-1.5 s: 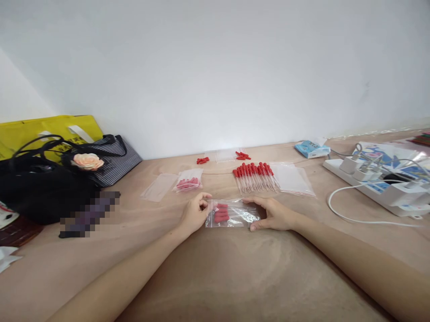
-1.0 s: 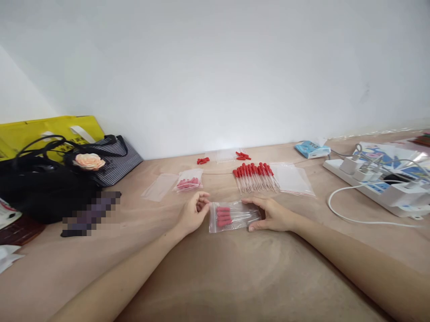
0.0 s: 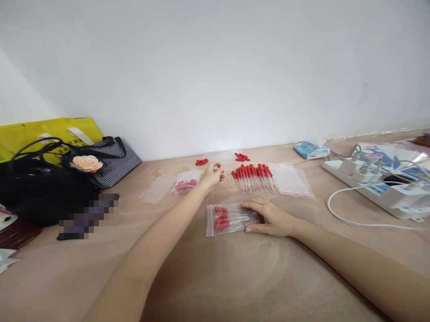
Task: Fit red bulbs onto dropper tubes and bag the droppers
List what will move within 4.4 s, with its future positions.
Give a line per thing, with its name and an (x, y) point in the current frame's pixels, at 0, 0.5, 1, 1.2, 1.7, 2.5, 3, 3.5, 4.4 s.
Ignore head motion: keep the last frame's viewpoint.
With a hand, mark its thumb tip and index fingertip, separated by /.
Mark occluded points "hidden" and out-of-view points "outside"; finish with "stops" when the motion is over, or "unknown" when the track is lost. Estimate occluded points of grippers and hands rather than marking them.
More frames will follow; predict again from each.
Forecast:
dropper with red bulb: (220, 172) (186, 203) (191, 205) (193, 206) (213, 211) (230, 209) hidden hidden hidden
left hand: (222, 169)/(221, 166) (181, 198)/(174, 193) (187, 201)/(180, 197) (188, 202)/(182, 200) (202, 209)/(203, 208) (214, 215)/(212, 211) (216, 216)/(215, 217) (215, 216)/(220, 220) (218, 224)/(215, 223)
right hand: (248, 234)/(240, 207) (248, 234)/(239, 207) (248, 234)/(239, 207) (248, 234)/(239, 207) (249, 233)/(240, 207) (248, 233)/(239, 206) (248, 234)/(239, 206) (248, 235)/(239, 218) (248, 234)/(237, 218)

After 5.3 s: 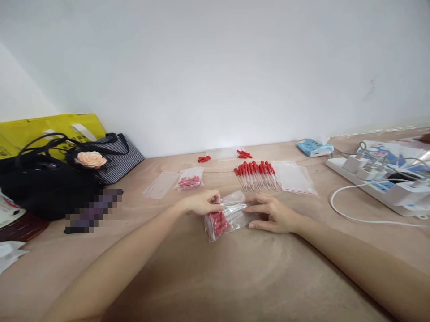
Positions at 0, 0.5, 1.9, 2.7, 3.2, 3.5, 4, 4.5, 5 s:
clear zip bag: (226, 216) (195, 174) (201, 173) stops
clear zip bag: (161, 184) (161, 184) (185, 206) (224, 223) (224, 222) (227, 217) (228, 216) hidden hidden
left hand: (225, 212)/(219, 207) (194, 173)/(188, 169) (175, 205)/(172, 203) unknown
right hand: (253, 230)/(242, 213) (252, 229)/(242, 212) (252, 229)/(242, 214) (254, 240)/(244, 222) (256, 259)/(234, 233) (256, 250)/(237, 229) (252, 219)/(248, 218) (245, 160)/(246, 163) (255, 153)/(254, 161)

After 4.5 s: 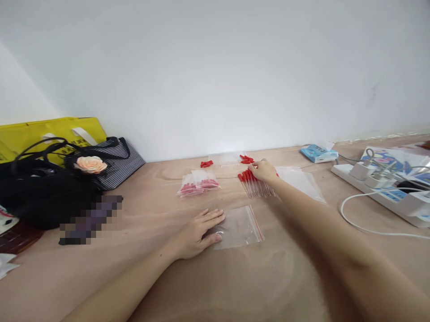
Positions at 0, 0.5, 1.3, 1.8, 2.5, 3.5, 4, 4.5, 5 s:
dropper with red bulb: (256, 178) (261, 176) (246, 227) (239, 226) stops
dropper with red bulb: hidden hidden hidden hidden (255, 179) (257, 208) (240, 219) stops
right hand: (250, 166)/(251, 168) (261, 159)/(261, 167) (254, 224)/(256, 221) (258, 209)/(255, 214) (248, 172)/(248, 174) (268, 196)/(270, 196) (254, 227)/(257, 223) (257, 206)/(257, 206) (258, 168)/(257, 170)

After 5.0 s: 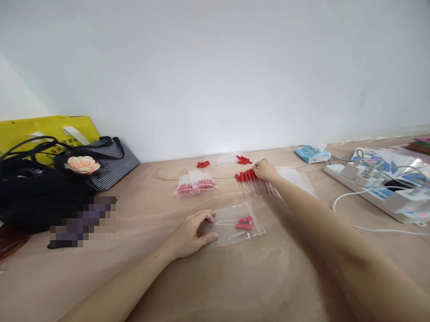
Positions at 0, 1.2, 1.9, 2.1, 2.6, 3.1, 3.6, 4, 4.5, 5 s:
dropper with red bulb: (260, 178) (245, 207) (233, 216) (233, 217) (233, 217) (233, 217) (233, 217) (233, 217) hidden hidden
dropper with red bulb: hidden hidden hidden hidden (259, 178) (260, 178) (266, 198) (263, 200) (239, 209) (231, 213)
left hand: (216, 235)/(212, 227) (217, 233)/(218, 219) (216, 233)/(218, 219) (216, 233)/(218, 219) (215, 234)/(218, 219) (216, 233)/(218, 222) (217, 233)/(219, 224) (217, 232)/(216, 225) (217, 232)/(219, 214) (217, 232)/(219, 214)
right hand: (254, 168)/(253, 170) (258, 196)/(262, 198) (248, 220)/(243, 220) (251, 210)/(250, 214) (253, 170)/(250, 171) (262, 163)/(262, 164) (281, 183)/(283, 185) (275, 188)/(278, 190) (247, 208)/(251, 207) (247, 208)/(241, 210)

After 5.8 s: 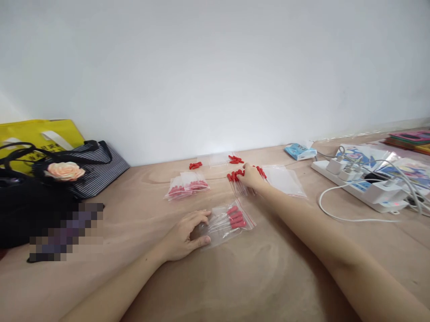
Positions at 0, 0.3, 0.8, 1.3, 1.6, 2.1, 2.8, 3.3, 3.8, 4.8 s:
clear zip bag: (226, 224) (227, 223) (226, 223) (226, 223) (226, 223) (227, 224) (226, 223) (226, 223) (220, 228) (202, 183)
dropper with red bulb: hidden (250, 179) (250, 179) (256, 191) (249, 195) (238, 205) (226, 214) (221, 216) hidden hidden
left hand: (209, 238)/(208, 228) (209, 239)/(212, 226) (210, 239)/(213, 223) (210, 238)/(213, 224) (209, 239)/(213, 224) (210, 239)/(214, 219) (210, 239)/(214, 219) (205, 236)/(212, 219) (237, 230)/(237, 210) (207, 191)/(212, 186)
right hand: (240, 175)/(242, 169) (242, 175)/(243, 170) (244, 173)/(243, 170) (261, 183)/(263, 179) (253, 189)/(257, 186) (247, 200)/(250, 197) (236, 209)/(237, 209) (244, 204)/(245, 204) (239, 216)/(235, 213) (257, 194)/(255, 192)

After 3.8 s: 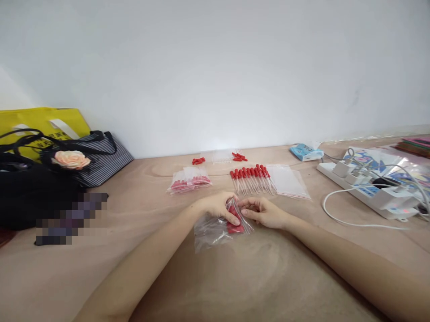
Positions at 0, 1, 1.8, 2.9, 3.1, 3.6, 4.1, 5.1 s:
clear zip bag: (222, 224) (204, 179) (197, 179) stops
clear zip bag: (290, 182) (290, 182) (284, 178) (225, 225) stops
left hand: (238, 226)/(239, 206) (210, 186)/(214, 181) (194, 198)/(199, 189) (219, 240)/(225, 222) (218, 236)/(224, 221) (218, 236)/(223, 219) (218, 239)/(222, 213) (212, 238)/(217, 214)
right hand: (241, 213)/(236, 210) (260, 192)/(258, 190) (291, 180)/(287, 183) (245, 227)/(244, 224) (246, 231)/(243, 227) (253, 246)/(240, 231) (249, 249)/(230, 224) (235, 171)/(237, 172)

